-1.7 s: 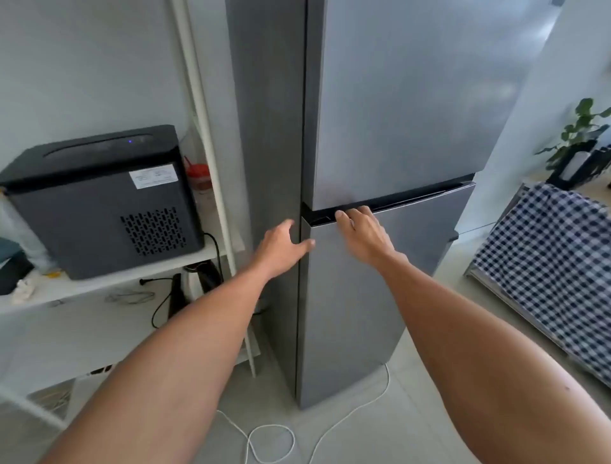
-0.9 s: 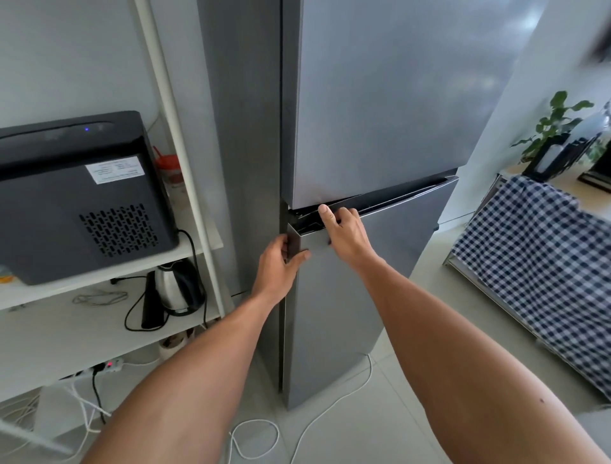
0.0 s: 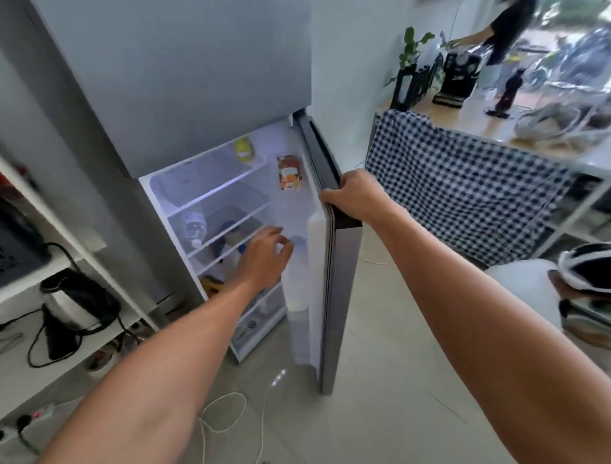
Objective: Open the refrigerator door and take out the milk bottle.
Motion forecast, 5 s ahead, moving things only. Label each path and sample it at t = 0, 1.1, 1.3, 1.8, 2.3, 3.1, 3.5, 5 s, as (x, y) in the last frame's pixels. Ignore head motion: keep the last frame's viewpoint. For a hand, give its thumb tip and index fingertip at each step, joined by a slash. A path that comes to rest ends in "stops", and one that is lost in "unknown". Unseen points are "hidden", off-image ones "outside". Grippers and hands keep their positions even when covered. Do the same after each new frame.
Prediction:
grey lower refrigerator door: (320, 258) (350, 216) (350, 210) (353, 214) (352, 236) (244, 271) (234, 250) (235, 237)
white plastic milk bottle: hidden (370, 259) (371, 261) (359, 264) (316, 275) (161, 285) (125, 270) (182, 253)
blue bottle cap: hidden (371, 230) (372, 229) (334, 244) (303, 227) (144, 229) (100, 216) (166, 198)
left hand: (289, 243)/(287, 246) (357, 246)/(359, 263) (363, 243)/(377, 259) (331, 253)/(339, 256) (290, 238)/(303, 253) (128, 240)/(152, 264) (89, 230)/(104, 254) (149, 210)/(148, 239)
right hand: (323, 194)/(343, 201) (432, 168)/(436, 180) (431, 168)/(436, 180) (433, 166)/(438, 177) (415, 174)/(418, 187) (213, 218)/(227, 221) (183, 213)/(169, 189) (217, 262)/(208, 274)

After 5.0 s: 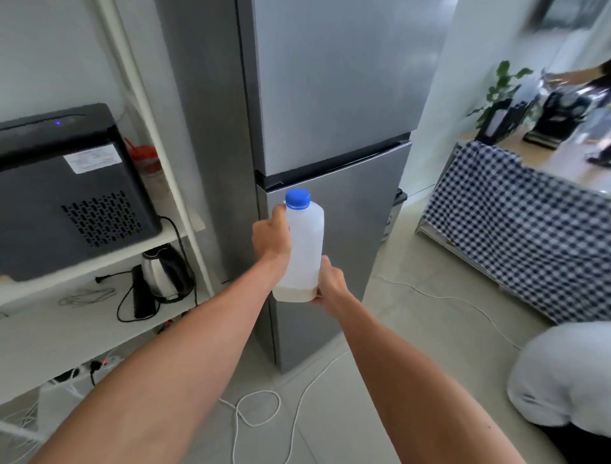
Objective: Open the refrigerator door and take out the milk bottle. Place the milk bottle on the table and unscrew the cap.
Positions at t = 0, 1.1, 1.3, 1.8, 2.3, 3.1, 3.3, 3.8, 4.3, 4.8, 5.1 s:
white plastic milk bottle: (300, 251) outside hidden hidden hidden hidden hidden hidden hidden hidden hidden
right hand: (320, 265)/(307, 273) outside unknown

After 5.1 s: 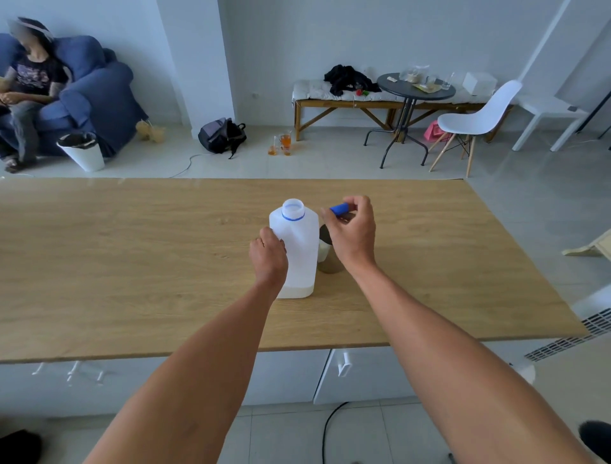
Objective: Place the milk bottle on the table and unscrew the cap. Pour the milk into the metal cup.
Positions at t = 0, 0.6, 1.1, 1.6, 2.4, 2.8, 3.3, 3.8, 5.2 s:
white plastic milk bottle: (295, 252) (295, 250) (298, 247) (297, 249) (285, 256) (286, 263) (285, 260) (283, 261) (281, 257)
blue bottle cap: (339, 209) (333, 284) stops
left hand: (268, 237)/(273, 249) (270, 239)/(272, 250) (273, 235)/(273, 247) (272, 227)/(278, 252) (289, 202)/(282, 221) (298, 212)/(292, 229) (304, 217)/(296, 234) (307, 218)/(299, 231) (310, 216)/(302, 229)
right hand: (325, 211)/(342, 203) (326, 292)/(334, 292) (363, 241)/(362, 233) (362, 245)/(358, 252) (353, 254)/(346, 256) stops

